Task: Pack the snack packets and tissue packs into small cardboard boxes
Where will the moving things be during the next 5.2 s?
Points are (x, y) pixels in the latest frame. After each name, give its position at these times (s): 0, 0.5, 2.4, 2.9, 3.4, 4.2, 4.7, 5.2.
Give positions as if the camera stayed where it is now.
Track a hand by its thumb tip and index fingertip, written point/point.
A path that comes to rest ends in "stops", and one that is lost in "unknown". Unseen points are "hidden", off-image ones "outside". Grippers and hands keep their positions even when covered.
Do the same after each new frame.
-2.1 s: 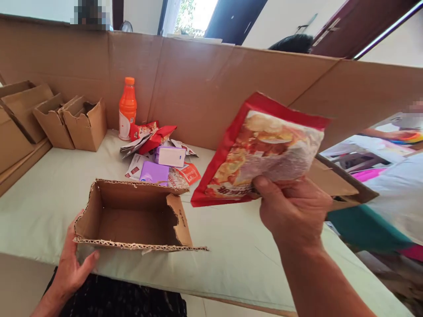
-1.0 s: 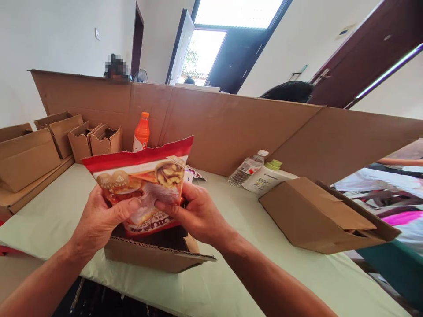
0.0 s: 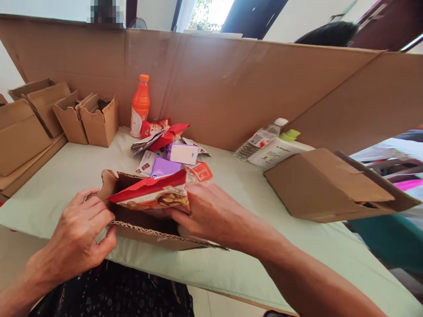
large red snack bag: (153, 194) (133, 219) (160, 225) stops
wide cardboard box: (155, 225) (164, 230) hidden hidden (169, 226) (166, 221) (165, 230) (164, 238)
white and maroon pouch: hidden hidden (152, 161) (152, 161) (152, 161) (161, 139) (209, 194) (153, 197)
purple tissue pack: (165, 168) (165, 168) (165, 175) (163, 172) (239, 175) (247, 174) stops
left hand: (111, 223)/(114, 229) (114, 227)/(116, 240) unknown
right hand: (172, 205)/(164, 202) (150, 246)/(149, 231) (169, 191)/(160, 162) (163, 185)/(161, 158) (233, 177)/(243, 162) (176, 136)/(172, 141) (238, 186)/(224, 188) (178, 213)/(171, 207)

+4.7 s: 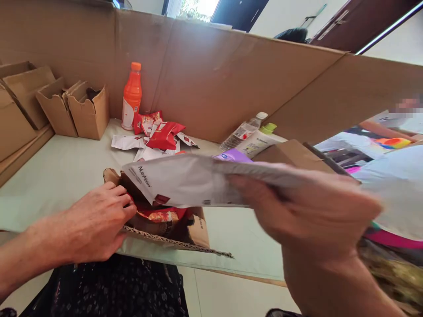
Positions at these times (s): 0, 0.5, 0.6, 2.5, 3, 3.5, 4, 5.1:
wide cardboard box: (162, 218) (161, 225) (159, 225) (157, 202) (156, 212) (153, 208) (150, 203) (153, 203)
white and maroon pouch: (205, 180) (148, 188) (147, 187) (148, 203) (148, 203) (148, 203) (148, 203) hidden
white and maroon pouch: (128, 142) (128, 142) (128, 142) (124, 139) (250, 120) (135, 195) (149, 195) hidden
right hand: (231, 171)/(218, 174) (172, 202)/(165, 196) (168, 201)/(161, 187) (133, 143)/(129, 143) (212, 163)/(196, 155) (156, 199)/(148, 205) (209, 201)/(195, 195) (191, 221)/(180, 192)

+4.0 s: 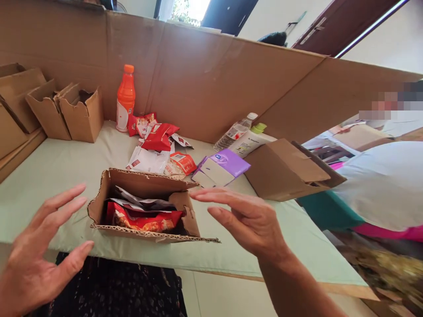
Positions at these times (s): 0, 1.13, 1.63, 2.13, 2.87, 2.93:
wide cardboard box: (145, 210) (150, 207) (137, 202) (208, 217) (382, 232) (362, 226)
left hand: (85, 236)/(90, 202) (109, 208)/(107, 187) unknown
right hand: (205, 205)/(191, 200) (188, 226)/(176, 196) (168, 239)/(166, 193) (231, 259)/(231, 214) (383, 249)/(421, 251) (378, 245)/(417, 245)

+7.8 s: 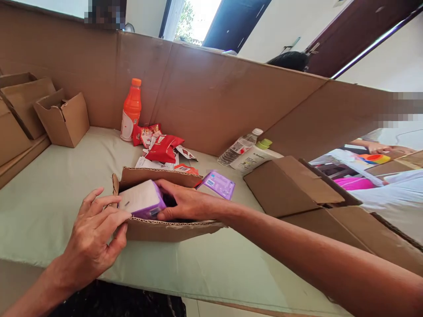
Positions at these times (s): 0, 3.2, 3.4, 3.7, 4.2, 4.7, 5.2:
purple tissue pack: (217, 186) (268, 298) outside outside hidden (215, 188) (175, 192)
left hand: (121, 218)/(130, 219) (202, 306)/(209, 256) outside/(206, 259) (191, 313)/(194, 257) (146, 227)/(157, 209) (133, 217)/(144, 219) (135, 219)/(145, 221)
right hand: (155, 217)/(148, 189) (273, 282)/(221, 264) (278, 302)/(217, 268) outside/(218, 240) (366, 220)/(325, 149) (201, 197)/(200, 154) (183, 201)/(162, 178)

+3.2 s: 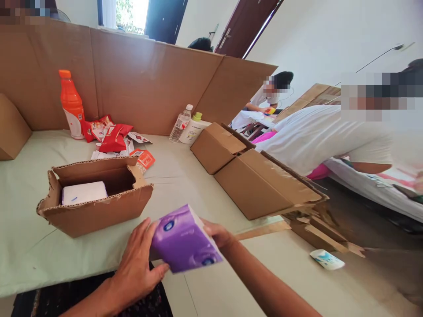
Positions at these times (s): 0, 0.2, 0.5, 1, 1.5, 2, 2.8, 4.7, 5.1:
purple tissue pack: (186, 240) (176, 257) (161, 256) (196, 153) (123, 168) (108, 182) (117, 193) hidden hidden
small cardboard box: (98, 198) (98, 198) (98, 198) (98, 198) (109, 195) (113, 198) (116, 194) (73, 217) (153, 212)
left hand: (158, 269)/(158, 226) (155, 279)/(155, 230) (146, 278)/(145, 232) (74, 222)/(74, 202) (67, 217)/(75, 215) (69, 218)/(77, 217) (67, 226)/(78, 226) unknown
right hand: (198, 226)/(173, 228) (195, 240)/(165, 233) (190, 280)/(161, 210) (189, 163)/(183, 119) (125, 179)/(117, 143) (119, 188)/(99, 172) (128, 191)/(116, 184) (120, 217)/(109, 184) (187, 227)/(189, 195)

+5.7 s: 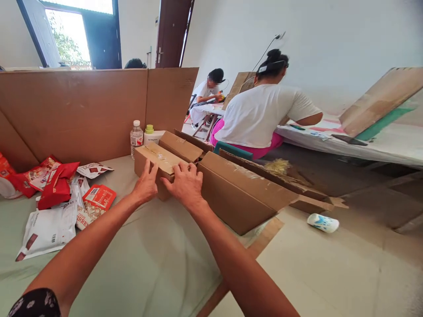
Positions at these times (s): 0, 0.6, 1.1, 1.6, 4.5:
left hand: (161, 181)/(159, 170) (100, 292)/(112, 272) outside outside unknown
right hand: (163, 177)/(173, 170) (162, 193)/(175, 169) (81, 284)/(79, 268) (85, 281)/(83, 265) unknown

